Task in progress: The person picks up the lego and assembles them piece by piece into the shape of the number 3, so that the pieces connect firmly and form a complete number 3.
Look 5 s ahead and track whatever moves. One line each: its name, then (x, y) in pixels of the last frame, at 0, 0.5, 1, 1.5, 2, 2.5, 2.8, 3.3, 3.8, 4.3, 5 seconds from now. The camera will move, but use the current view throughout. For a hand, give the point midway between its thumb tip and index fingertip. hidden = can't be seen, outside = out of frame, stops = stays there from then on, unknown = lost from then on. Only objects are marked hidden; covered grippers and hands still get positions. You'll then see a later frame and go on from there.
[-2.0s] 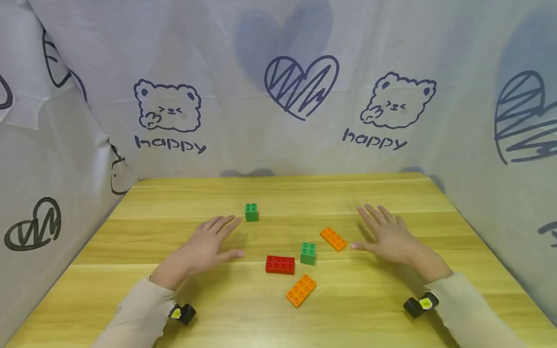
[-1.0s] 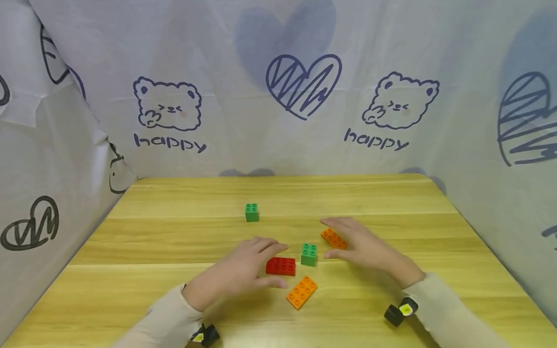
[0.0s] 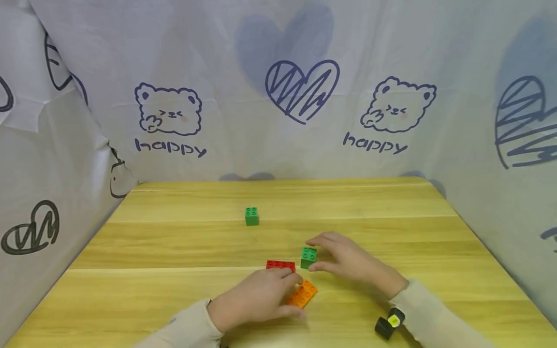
flat orange lego plate: (303, 295) (302, 295) (305, 292) (301, 286) (296, 281) (296, 278) stops
green square lego brick: (309, 257) (309, 257) (309, 257) (310, 256) (309, 255) (308, 260) (307, 266) (305, 270) stops
red rectangular lego brick: (281, 266) (281, 266) (281, 266) (279, 259) (279, 255) stops
left hand: (301, 292) (297, 294) (293, 288) (288, 280) (284, 275) stops
right hand: (304, 251) (303, 251) (304, 251) (305, 251) (304, 250) (303, 255) (302, 261) (300, 264) stops

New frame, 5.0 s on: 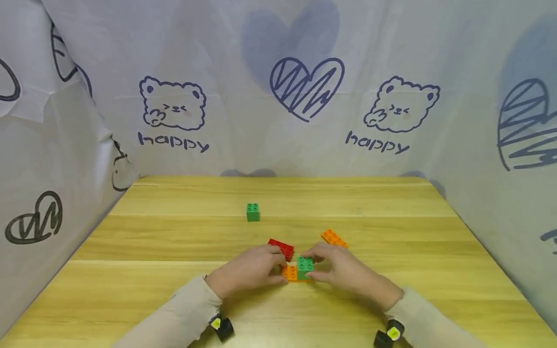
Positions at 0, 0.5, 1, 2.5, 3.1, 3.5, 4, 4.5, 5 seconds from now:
red rectangular lego brick: (281, 247) (281, 247) (281, 247) (283, 250) (288, 246) (293, 250) (298, 257) (300, 261) (301, 262)
left hand: (283, 270) (283, 271) (285, 260) (285, 247) (291, 242) (297, 246) (302, 252) (304, 256) (305, 258)

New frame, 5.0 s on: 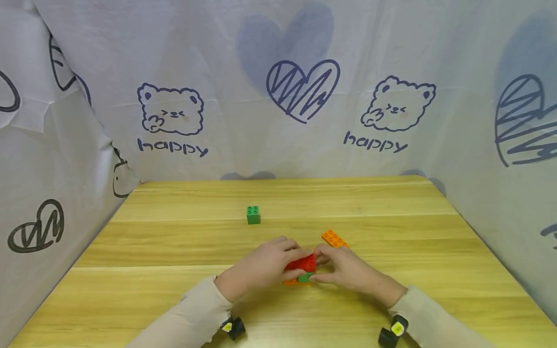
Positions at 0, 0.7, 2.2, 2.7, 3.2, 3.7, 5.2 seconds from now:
left hand: (305, 259) (303, 261) (300, 260) (300, 260) (301, 259) (292, 239) (259, 208)

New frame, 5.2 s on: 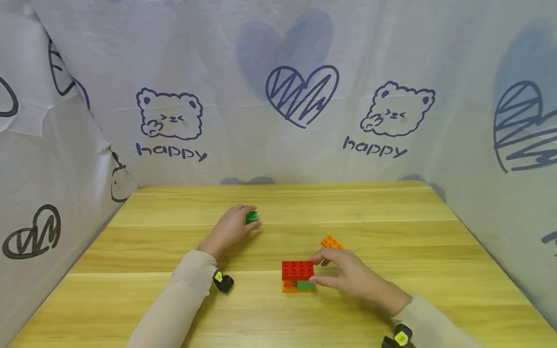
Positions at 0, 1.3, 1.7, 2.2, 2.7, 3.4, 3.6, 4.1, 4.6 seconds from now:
green square lego brick: (252, 218) (262, 222) (272, 224) (285, 233) (296, 250) (303, 257) (304, 259) stops
left hand: (258, 212) (267, 216) (276, 218) (290, 228) (301, 244) (307, 254) stops

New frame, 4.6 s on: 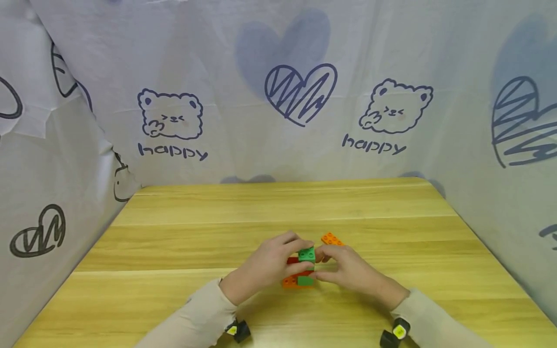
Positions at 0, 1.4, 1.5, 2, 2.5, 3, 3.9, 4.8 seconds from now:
right hand: (308, 264) (305, 265) (305, 265) (305, 264) (315, 245) (324, 239) (332, 243) (332, 237)

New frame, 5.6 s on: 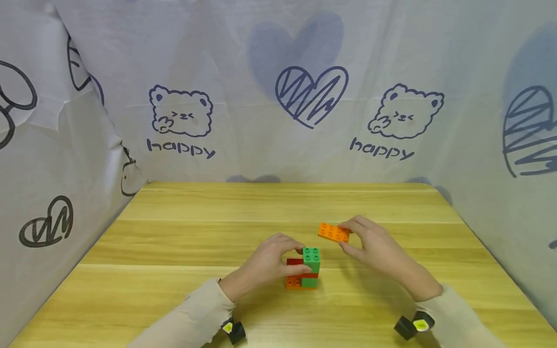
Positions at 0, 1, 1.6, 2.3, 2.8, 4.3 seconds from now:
flat orange lego plate: (333, 233) (316, 245) (309, 251) (305, 252) stops
right hand: (334, 233) (318, 243) (311, 249) (307, 251) stops

